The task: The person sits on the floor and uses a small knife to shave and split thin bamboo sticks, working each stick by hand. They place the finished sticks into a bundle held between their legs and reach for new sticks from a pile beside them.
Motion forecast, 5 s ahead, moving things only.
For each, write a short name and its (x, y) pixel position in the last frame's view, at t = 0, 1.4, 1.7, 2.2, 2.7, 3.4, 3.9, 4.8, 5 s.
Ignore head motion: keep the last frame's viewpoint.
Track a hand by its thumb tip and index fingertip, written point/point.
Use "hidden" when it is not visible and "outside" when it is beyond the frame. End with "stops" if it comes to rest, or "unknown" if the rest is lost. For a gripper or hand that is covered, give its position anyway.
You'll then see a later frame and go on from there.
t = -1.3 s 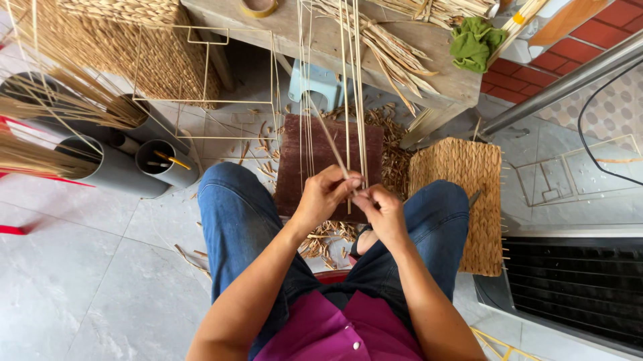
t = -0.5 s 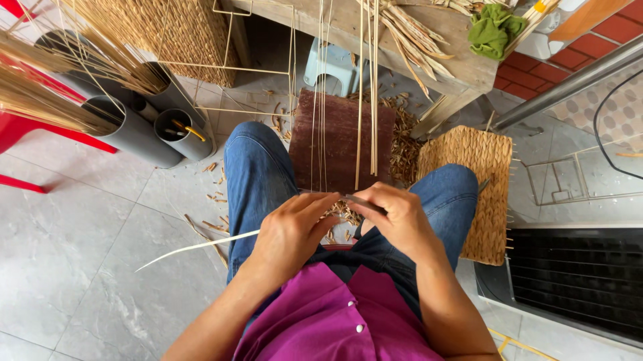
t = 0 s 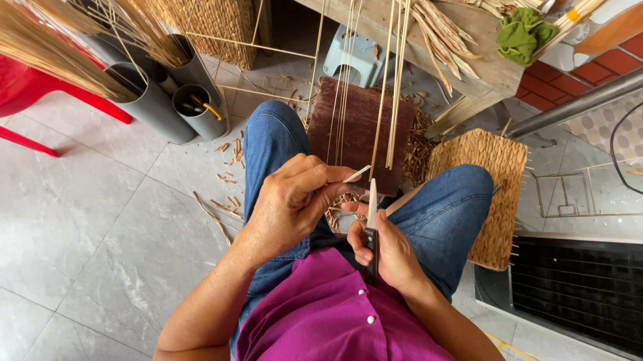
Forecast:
small black-handled knife: (372, 229) (395, 292) (399, 295) (395, 292) (427, 277) (376, 298) (359, 250) (326, 239) (325, 233)
thin bamboo strip: (347, 180) (372, 234) (376, 236) (375, 235) (376, 229) (359, 233) (379, 180) (337, 157) (338, 130)
left hand: (342, 189)/(349, 173) (373, 258)/(380, 238) (375, 259)/(384, 242) (373, 261)/(374, 254) (378, 254)/(384, 241) (434, 227)/(416, 219) (387, 207)/(375, 178) unknown
right hand: (389, 208)/(348, 207) (413, 282)/(396, 234) (415, 285)/(397, 237) (414, 275)/(396, 236) (439, 260)/(420, 222) (378, 263)/(356, 236) (359, 226)/(342, 218) (321, 224)/(312, 221) (318, 215)/(311, 213)

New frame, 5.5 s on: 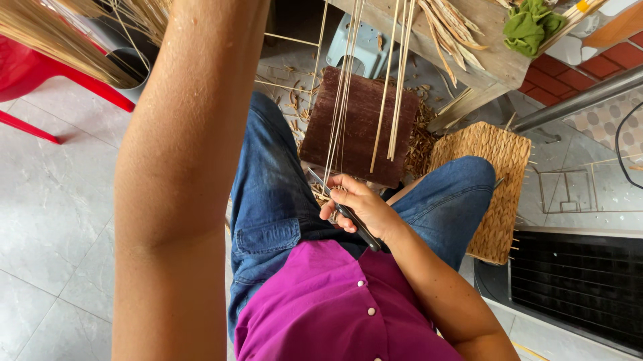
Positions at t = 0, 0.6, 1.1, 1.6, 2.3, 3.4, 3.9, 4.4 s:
small black-handled knife: (342, 209) (434, 120) (460, 23) (448, 18) outside outside outside outside
thin bamboo strip: (349, 61) (365, 27) outside stops
long bamboo stick: (385, 88) (385, 88) (385, 88) (385, 88) (385, 88) outside outside outside
right hand: (336, 190)/(328, 189) (433, 105)/(424, 106) (456, 9)/(449, 13) (445, 6)/(439, 8) outside outside outside outside

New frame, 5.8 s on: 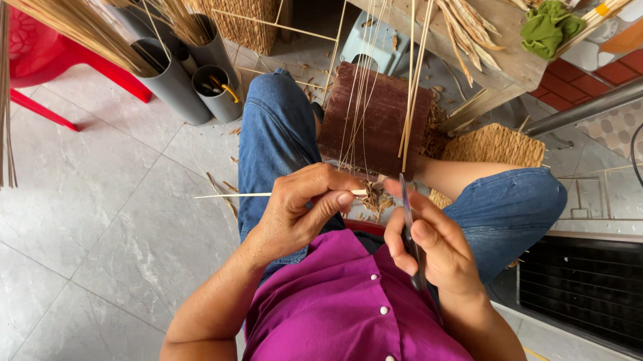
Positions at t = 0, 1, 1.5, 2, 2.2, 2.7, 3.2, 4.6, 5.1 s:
small black-handled knife: (412, 236) (389, 248) (389, 246) (392, 249) (393, 250) (394, 249) (386, 243) (388, 223) (371, 230)
long bamboo stick: (276, 195) (267, 184) (255, 181) (260, 179) (263, 184) (260, 188) (250, 191) (251, 217) (289, 217)
left hand: (350, 197)/(357, 190) (351, 218)/(354, 202) (349, 213)/(354, 199) (354, 220)/(355, 206) (358, 220)/(358, 206) (359, 223)/(362, 213) (354, 219)/(360, 212) (312, 206)/(318, 206) (325, 212)/(331, 207)
right hand: (422, 223)/(391, 190) (401, 228)/(365, 205) (401, 225)/(366, 205) (403, 232)/(370, 209) (407, 235)/(375, 214) (406, 235)/(377, 215) (392, 225)/(371, 215) (405, 203)/(385, 180) (387, 212)/(368, 189)

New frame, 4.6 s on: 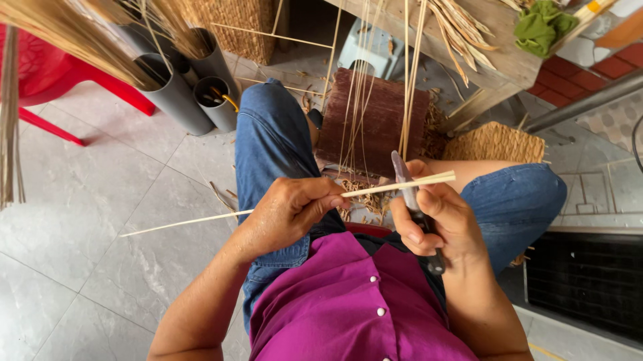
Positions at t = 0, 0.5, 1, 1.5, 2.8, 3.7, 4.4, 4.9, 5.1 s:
small black-handled knife: (416, 211) (397, 220) (391, 221) (392, 217) (398, 208) (382, 210) (400, 200) (355, 218) (354, 214)
long bamboo stick: (296, 204) (328, 202) (362, 195) (382, 187) (412, 177) (432, 172) (516, 119) (397, 113) (394, 108)
left hand: (340, 198)/(345, 199) (351, 204)/(356, 200) (353, 204)/(351, 201) (350, 198)/(350, 196) (352, 187)/(354, 185) (362, 184)/(362, 183) (411, 157)/(408, 157) (448, 64)/(446, 79) (431, 67)/(432, 78)
right hand: (432, 190)/(409, 169) (412, 201)/(392, 181) (402, 203)/(384, 185) (403, 197)/(384, 180) (404, 192)/(386, 176) (389, 187)/(369, 177) (400, 170)/(387, 174) (337, 198)/(327, 194) (345, 198)/(336, 193)

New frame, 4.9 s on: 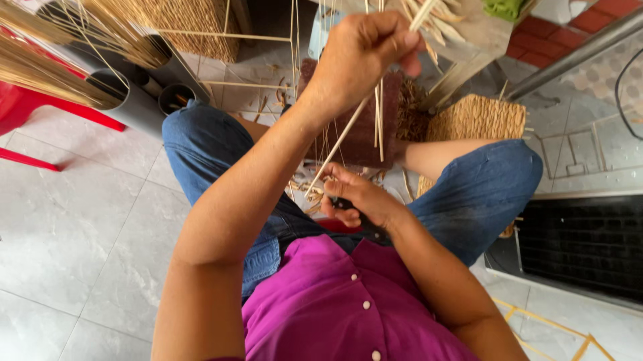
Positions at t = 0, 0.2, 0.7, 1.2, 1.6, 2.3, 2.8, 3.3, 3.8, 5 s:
small black-handled knife: (344, 205) (344, 201) (365, 183) (364, 177) (367, 176) (378, 143) (385, 138) (394, 133) (452, 125) (332, 208)
long bamboo stick: (370, 92) (367, 87) (366, 67) (357, 114) (360, 112) (337, 69) (344, 90) (356, 94) (418, 95) (221, 234)
split bamboo half strip: hidden hidden hidden hidden hidden (404, 63) (387, 82) (374, 88) stops
left hand: (414, 33)/(415, 50) (400, 38)/(403, 50) (384, 5)/(388, 22) (361, 114)/(359, 99) (361, 119)/(357, 101) (341, 87)/(339, 87) (343, 102)/(343, 102) (347, 102)/(350, 103) (327, 169)/(332, 161) (302, 207)/(299, 196)
right hand: (323, 187)/(313, 184) (333, 185)/(324, 182) (362, 161)/(350, 164) (357, 156)/(346, 158) (357, 154)/(351, 157) (369, 122)/(365, 125) (379, 118)/(377, 117) (392, 112)/(381, 109) (456, 115)/(433, 87) (300, 215)/(298, 189)

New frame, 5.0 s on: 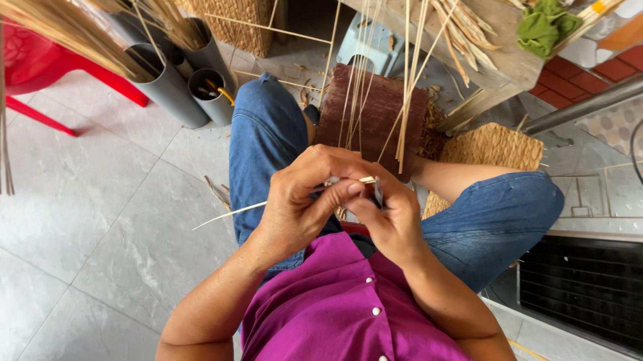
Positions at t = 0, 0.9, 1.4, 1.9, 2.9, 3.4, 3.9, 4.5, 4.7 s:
small black-handled knife: (380, 196) (357, 244) (355, 247) (360, 244) (363, 237) (363, 232) (373, 227) (371, 225) (365, 222)
long bamboo stick: (276, 203) (255, 187) (254, 188) (257, 184) (255, 186) (254, 188) (269, 202) (243, 196) (243, 199)
left hand: (362, 186)/(362, 175) (324, 214)/(321, 206) (321, 218)/(319, 211) (326, 218)/(325, 207) (332, 209)/(328, 204) (335, 202)/(331, 199) (333, 204)/(337, 198) (336, 204)/(331, 198) (341, 206)/(336, 200)
right hand: (349, 197)/(348, 174) (361, 230)/(335, 204) (360, 233)/(335, 213) (364, 230)/(341, 217) (368, 223)/(349, 208) (366, 216)/(353, 202) (376, 213)/(357, 196) (376, 207)/(361, 198) (365, 204)/(360, 199)

